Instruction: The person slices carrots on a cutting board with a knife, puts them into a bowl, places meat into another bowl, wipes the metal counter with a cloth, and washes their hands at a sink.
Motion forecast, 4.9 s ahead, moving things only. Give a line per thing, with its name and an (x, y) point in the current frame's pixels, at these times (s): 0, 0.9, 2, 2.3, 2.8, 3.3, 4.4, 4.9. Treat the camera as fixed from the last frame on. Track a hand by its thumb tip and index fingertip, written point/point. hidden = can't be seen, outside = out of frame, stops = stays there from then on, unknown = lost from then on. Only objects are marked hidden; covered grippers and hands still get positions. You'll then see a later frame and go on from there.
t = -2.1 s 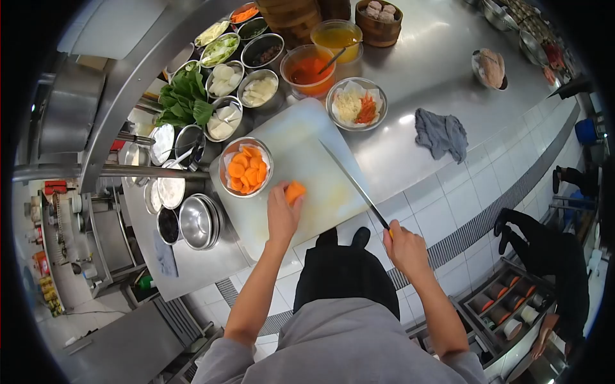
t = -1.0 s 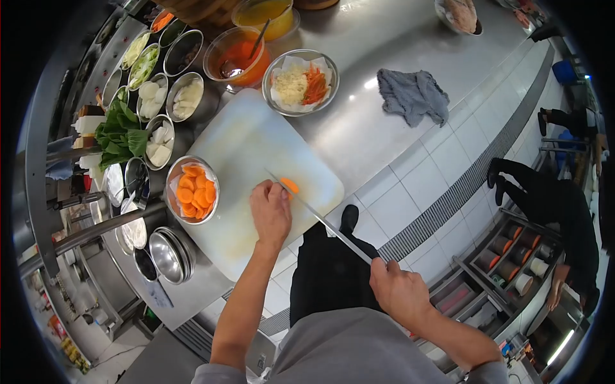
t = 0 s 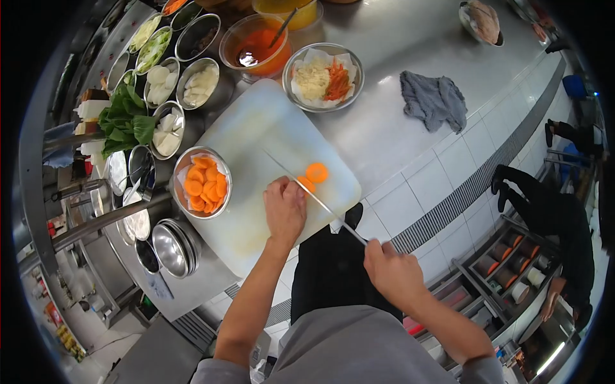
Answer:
long kitchen knife with yellow handle: (322, 204) (307, 182) (303, 182) (326, 212) (312, 197) (321, 205) (325, 213) (296, 179)
right hand: (369, 251)/(378, 253) (347, 215)/(353, 214) (349, 224)/(356, 226) (381, 261)/(390, 264) (360, 239)/(367, 240) (376, 255)/(383, 254) (381, 265)/(388, 267) (341, 214)/(348, 217)

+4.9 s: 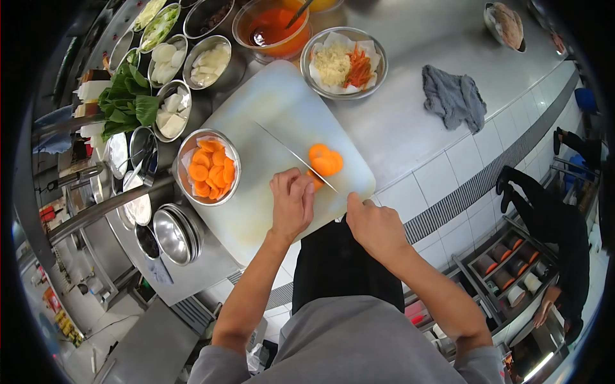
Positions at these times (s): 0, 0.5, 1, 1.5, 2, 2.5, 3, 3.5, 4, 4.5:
long kitchen knife with yellow handle: (309, 168) (337, 205) (313, 172) (334, 201) (317, 182) (339, 207) (307, 172) (337, 206) (322, 183) (335, 204)
right hand: (354, 207)/(361, 211) (388, 259)/(397, 262) (357, 210)/(364, 212) (385, 249)/(394, 253) (361, 224)/(370, 227) (394, 263)/(402, 266) (354, 212)/(362, 214) (392, 259)/(400, 260) (367, 226)/(377, 228) (387, 253)/(395, 258)

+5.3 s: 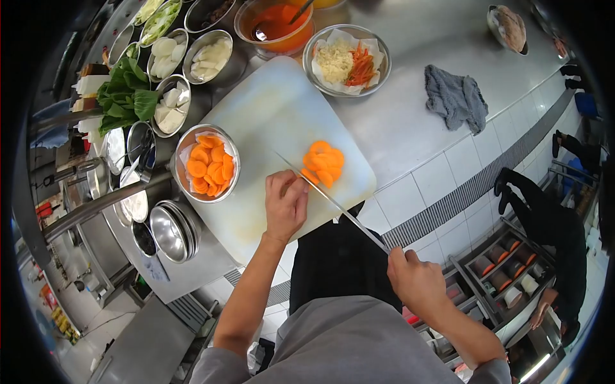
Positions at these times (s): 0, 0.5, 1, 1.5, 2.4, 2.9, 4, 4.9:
long kitchen knife with yellow handle: (337, 205) (320, 183) (332, 203) (322, 191) (337, 206) (323, 187) (322, 187) (330, 204)
right hand: (393, 259)/(401, 262) (362, 224)/(369, 226) (384, 254)/(393, 257) (368, 232)/(374, 235) (386, 257)/(395, 260) (364, 228)/(375, 228) (363, 228)/(373, 231) (379, 252)/(388, 256)

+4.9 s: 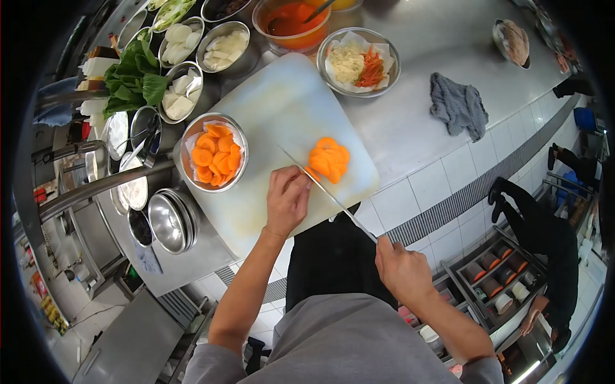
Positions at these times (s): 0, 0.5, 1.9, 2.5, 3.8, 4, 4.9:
long kitchen knife with yellow handle: (334, 200) (325, 181) (337, 205) (334, 202) (328, 194) (324, 186) (334, 208)
right hand: (380, 248)/(389, 252) (364, 222)/(373, 222) (381, 258)/(391, 258) (376, 249)/(385, 253) (367, 238)/(376, 240) (362, 231)/(372, 232) (378, 255)/(387, 259)

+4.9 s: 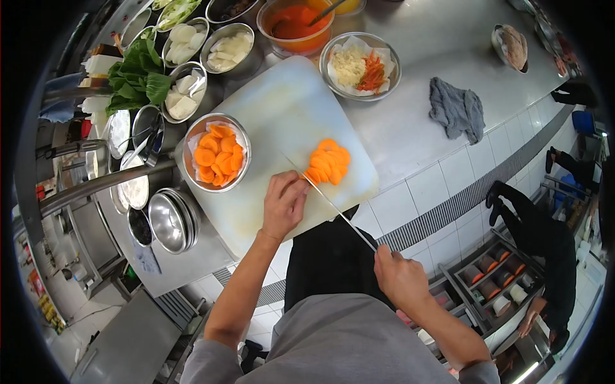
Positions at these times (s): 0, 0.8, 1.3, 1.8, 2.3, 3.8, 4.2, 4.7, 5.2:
long kitchen knife with yellow handle: (335, 209) (337, 209) (337, 210) (324, 194) (336, 211) (323, 191) (338, 213) (332, 204) (330, 202)
right hand: (378, 255)/(387, 259) (378, 256)/(388, 259) (382, 263)/(392, 266) (363, 236)/(373, 238) (381, 265)/(391, 265) (364, 239)/(375, 238) (382, 263)/(391, 265) (374, 251)/(383, 253) (368, 249)/(378, 249)

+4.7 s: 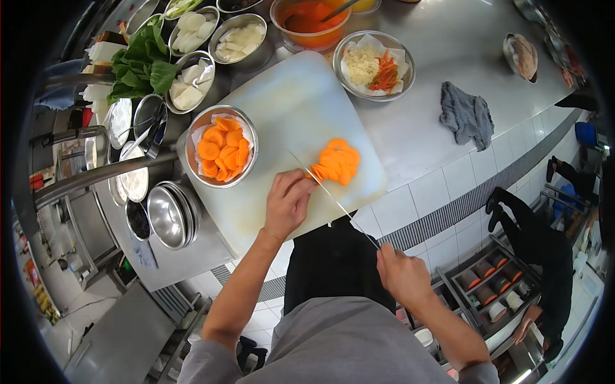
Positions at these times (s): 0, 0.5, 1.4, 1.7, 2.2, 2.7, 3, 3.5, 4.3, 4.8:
long kitchen knife with yellow handle: (339, 204) (337, 202) (351, 230) (345, 188) (346, 206) (344, 200) (339, 187) (343, 201) (331, 188) (339, 198)
peeled carrot chunk: (308, 177) (311, 179) (288, 218) (311, 176) (313, 172) (313, 171) (313, 174) stops
left hand: (308, 186)/(311, 179) (310, 185)/(310, 180) (292, 222)/(282, 212) (312, 181)/(309, 171) (313, 179)/(313, 173) stops
right hand: (380, 254)/(388, 257) (374, 252)/(384, 253) (394, 258)/(404, 258) (384, 230)/(393, 230) (391, 259)/(398, 259) (381, 245)/(389, 246) (377, 237)/(387, 239) (384, 252)/(393, 253) (368, 235)/(377, 238) (378, 250)/(388, 252)

